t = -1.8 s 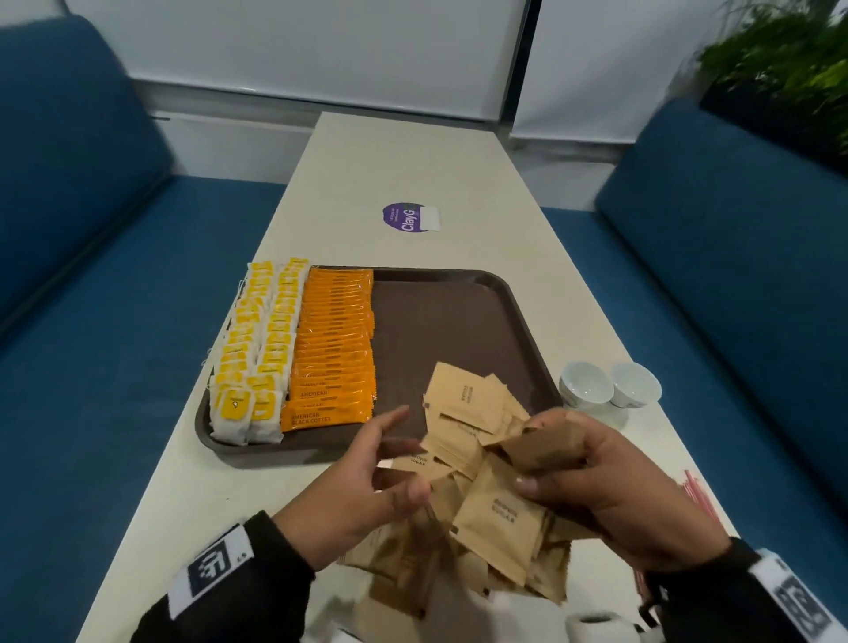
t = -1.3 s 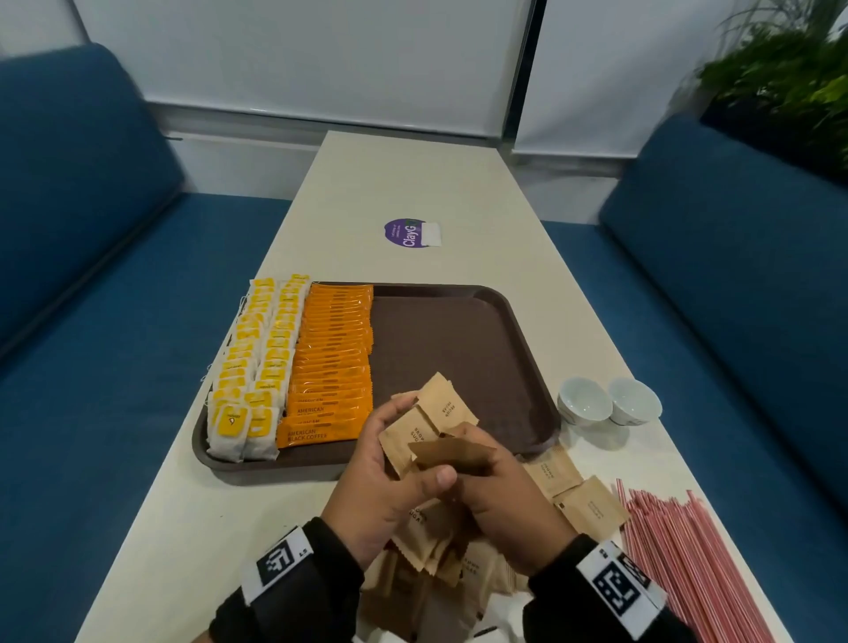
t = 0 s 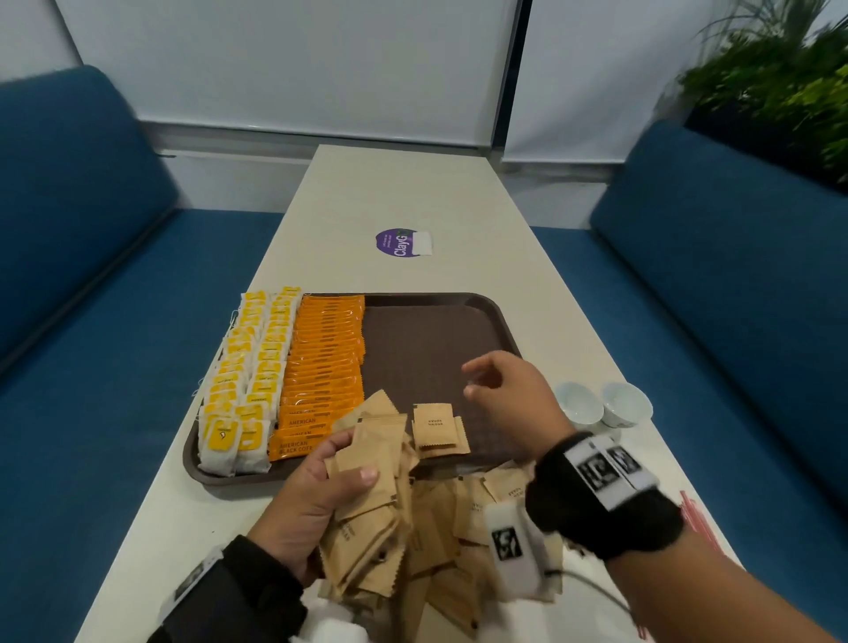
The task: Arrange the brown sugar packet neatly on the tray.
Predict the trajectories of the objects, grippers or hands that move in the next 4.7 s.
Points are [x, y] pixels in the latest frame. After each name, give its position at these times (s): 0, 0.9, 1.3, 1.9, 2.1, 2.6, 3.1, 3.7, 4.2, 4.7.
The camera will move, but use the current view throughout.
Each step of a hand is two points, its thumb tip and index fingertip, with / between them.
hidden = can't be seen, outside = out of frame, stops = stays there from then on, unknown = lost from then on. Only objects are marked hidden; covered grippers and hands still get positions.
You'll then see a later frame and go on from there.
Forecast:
bunch of brown sugar packets: [371, 497] [373, 506] [375, 517] [367, 523] [356, 511] [350, 437] [341, 433] [343, 453] [346, 482] [336, 450]
brown sugar packet: [450, 441] [450, 441] [446, 437] [440, 433] [439, 400] [395, 293] [382, 300] [372, 295] [371, 286] [371, 286]
brown sugar packet: [433, 424] [420, 411] [400, 444] [380, 463] [369, 450] [357, 421] [355, 430] [352, 426] [348, 408] [413, 304]
left hand: [382, 481]/[378, 431] [382, 485]/[371, 438] [382, 480]/[376, 441] [373, 491]/[369, 450] [363, 478]/[360, 438] [345, 482]/[361, 428] [351, 487]/[360, 433] [350, 474]/[349, 423] [345, 448]/[332, 414] [348, 453]/[338, 412]
right hand: [465, 382]/[460, 364] [412, 411]/[408, 395] [394, 440]/[387, 412] [445, 451]/[447, 418] [450, 408]/[449, 399] [400, 290]/[400, 285] [389, 300]/[394, 288] [372, 284]/[380, 281] [355, 434]/[370, 419] [408, 286]/[413, 284]

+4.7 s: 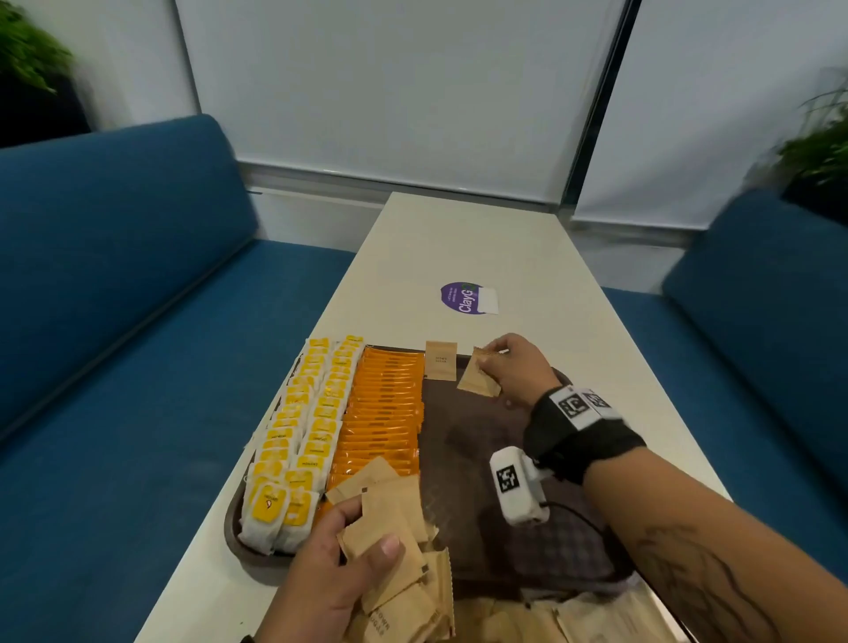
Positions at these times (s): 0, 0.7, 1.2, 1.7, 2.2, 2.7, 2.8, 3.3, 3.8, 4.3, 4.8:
bunch of brown sugar packets: [395, 559] [392, 521] [385, 524] [400, 579] [419, 626] [399, 596] [394, 589] [387, 561] [383, 551] [380, 542] [391, 562]
brown sugar packet: [482, 374] [447, 368] [439, 371] [438, 369] [438, 369] [438, 369] [438, 369] [438, 369] [438, 369] hidden hidden
brown sugar packet: hidden hidden hidden [399, 500] [424, 522] [466, 445] [470, 430] [469, 374] [465, 371] [440, 375] [437, 374]
brown sugar packet: hidden hidden hidden hidden [408, 583] [390, 568] [384, 566] [375, 556] [375, 554] [375, 553] [380, 540]
left hand: [415, 582]/[396, 500] [419, 597]/[405, 514] [414, 598]/[402, 517] [424, 547]/[397, 499] [434, 606]/[412, 534] [430, 642]/[407, 517] outside/[406, 518] outside/[395, 519] [404, 615]/[393, 519] [406, 637]/[396, 528] [416, 609]/[397, 505]
right hand: [480, 355]/[485, 353] [445, 355]/[453, 343] [442, 357]/[464, 343] [414, 513]/[432, 498] [437, 548]/[446, 533] [481, 443]/[471, 446] [484, 428]/[466, 430] [467, 374]/[469, 366] [469, 370]/[471, 364] [447, 346]/[456, 372] [436, 365]/[450, 371]

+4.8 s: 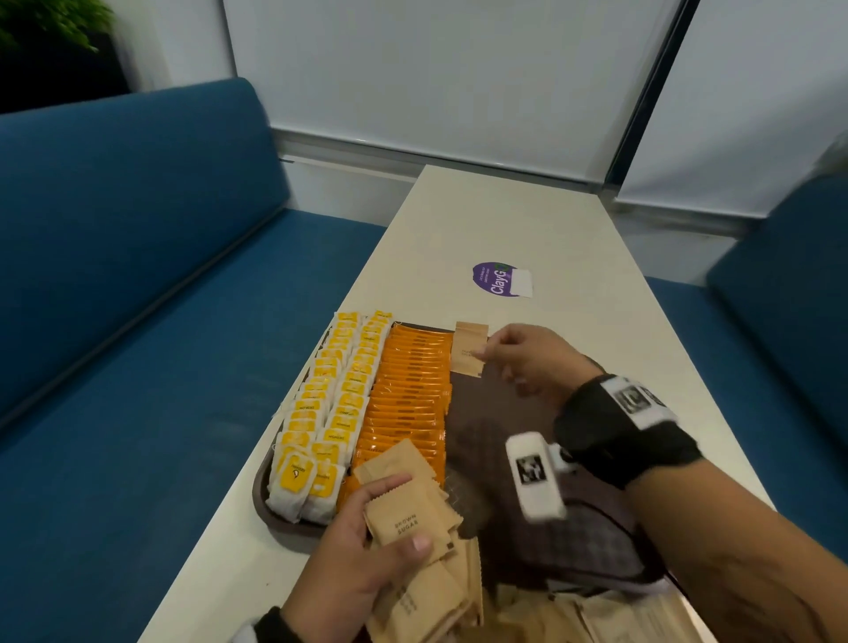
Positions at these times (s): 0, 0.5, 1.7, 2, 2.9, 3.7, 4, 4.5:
bunch of brown sugar packets: [417, 546] [446, 593] [412, 540] [414, 550] [442, 600] [433, 548] [418, 536] [422, 546]
brown sugar packet: [408, 524] [435, 534] [468, 362] [467, 362] [467, 362] [467, 362] hidden hidden
brown sugar packet: hidden hidden [403, 523] [403, 524] [437, 545] [491, 372] [469, 372] [465, 371]
left hand: [443, 599]/[423, 488] [479, 613]/[444, 502] [427, 623]/[416, 503] [430, 639]/[417, 502] [473, 622]/[454, 510] [456, 601]/[433, 490] [440, 561]/[419, 481] [444, 572]/[426, 483]
right hand: [470, 348]/[483, 355] [449, 544]/[465, 538] [474, 376]/[486, 384] [478, 366]/[499, 378] [441, 559]/[469, 528] [498, 366]/[501, 362] [473, 362]/[479, 368] [485, 347]/[497, 357]

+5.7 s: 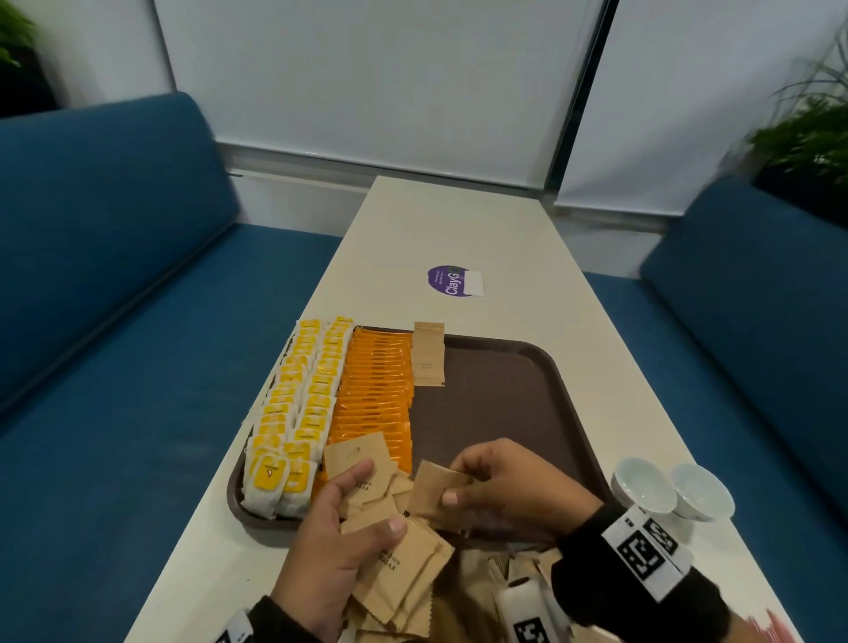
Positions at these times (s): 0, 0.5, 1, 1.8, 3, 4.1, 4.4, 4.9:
bunch of brown sugar packets: [391, 541] [377, 522] [378, 515] [400, 543] [405, 553] [381, 530] [385, 528] [339, 543]
brown sugar packet: [439, 493] [440, 371] [428, 372] [428, 372] [428, 372] hidden hidden hidden
brown sugar packet: hidden hidden hidden hidden [448, 394] [429, 382] stops
brown sugar packet: hidden hidden hidden hidden [435, 496] [424, 497] [425, 497] [418, 500]
left hand: [404, 527]/[385, 460] [405, 525]/[375, 465] [407, 558]/[384, 470] [422, 565]/[400, 474] [429, 568]/[395, 468] [393, 598]/[379, 482] [398, 588]/[381, 475] [344, 600]/[338, 462]
right hand: [439, 498]/[440, 495] [449, 375]/[448, 382] [432, 379]/[450, 385] [448, 434]/[453, 431] [466, 385]/[469, 386] [436, 381]/[442, 359] [428, 380]/[440, 375] [423, 469]/[446, 464]

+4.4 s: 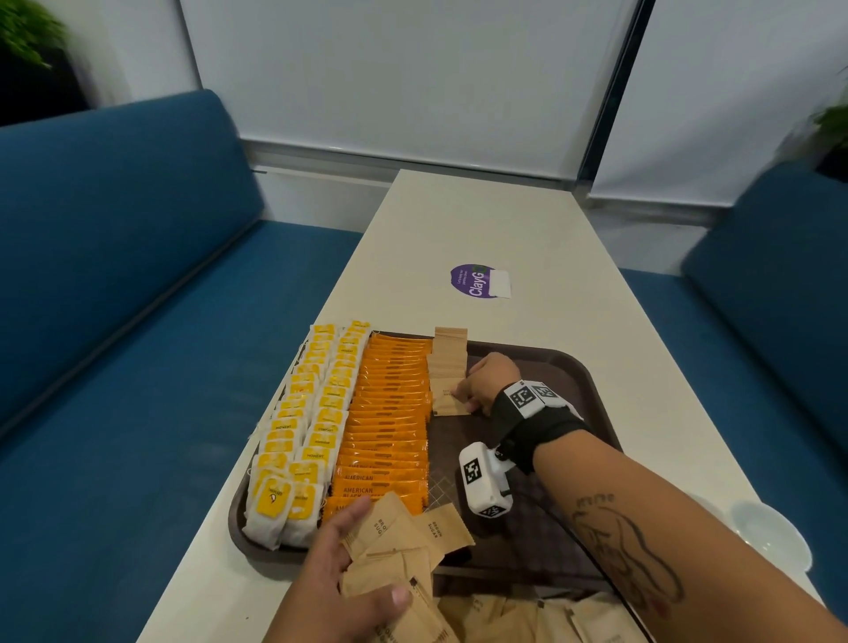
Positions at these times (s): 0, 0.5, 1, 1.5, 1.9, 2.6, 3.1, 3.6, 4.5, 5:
bunch of brown sugar packets: [395, 577] [340, 599] [358, 594] [374, 590] [379, 578] [377, 567] [380, 566] [399, 591] outside outside
brown sugar packet: [443, 530] [435, 533] [464, 508] [458, 405] [448, 402] stops
brown sugar packet: hidden hidden hidden hidden hidden hidden hidden [395, 539] [424, 593] [452, 564]
left hand: outside/[394, 507] outside/[345, 494] unknown
right hand: [449, 392]/[462, 386] [441, 499]/[467, 491] [482, 499]/[474, 495] [462, 393]/[465, 384] [452, 397]/[452, 401] [438, 374]/[419, 355] [459, 358]/[459, 355] [469, 405]/[466, 391] [446, 580]/[465, 589] [471, 530]/[492, 545]

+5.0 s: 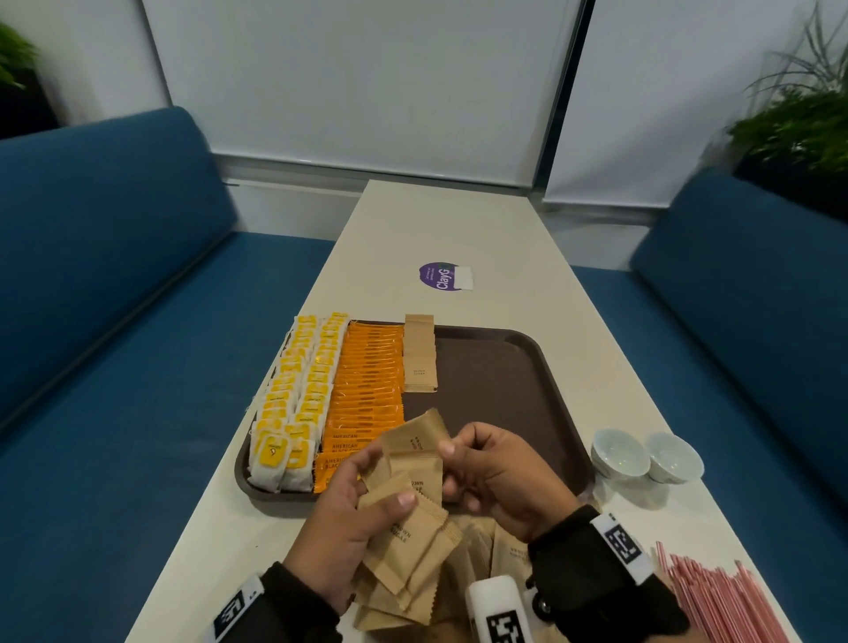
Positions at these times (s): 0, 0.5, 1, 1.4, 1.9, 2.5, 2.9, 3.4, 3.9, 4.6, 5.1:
bunch of brown sugar packets: [404, 537] [402, 550] [385, 538] [382, 526] [389, 535] [403, 559] [397, 542] [386, 531] [386, 537] [407, 588] [392, 558]
brown sugar packet: [416, 440] [419, 416] [442, 349] [423, 379] [417, 379] [417, 379] [417, 379] hidden hidden hidden hidden
brown sugar packet: [417, 479] [416, 477] [396, 475] [390, 469] [399, 474] [419, 476] [441, 376] [420, 388] stops
brown sugar packet: hidden hidden hidden hidden hidden hidden [393, 472] [378, 467] [379, 464] [408, 482] [445, 388]
left hand: [414, 510]/[397, 444] [417, 520]/[420, 487] [398, 518]/[398, 490] [408, 527]/[396, 495] [400, 522]/[400, 490] [417, 531]/[414, 490] [406, 526]/[410, 491] [393, 523]/[395, 489] [396, 520]/[395, 486] [432, 555]/[396, 537] [402, 537]/[377, 527]
right hand: [436, 447]/[452, 455] [446, 420]/[452, 436] [449, 359]/[451, 357] [433, 383]/[448, 387] [429, 368]/[442, 376] [430, 482]/[439, 482] [446, 382]/[449, 390] [426, 377]/[440, 396] [434, 368]/[441, 377] [419, 499]/[428, 473] [455, 387]/[464, 386]

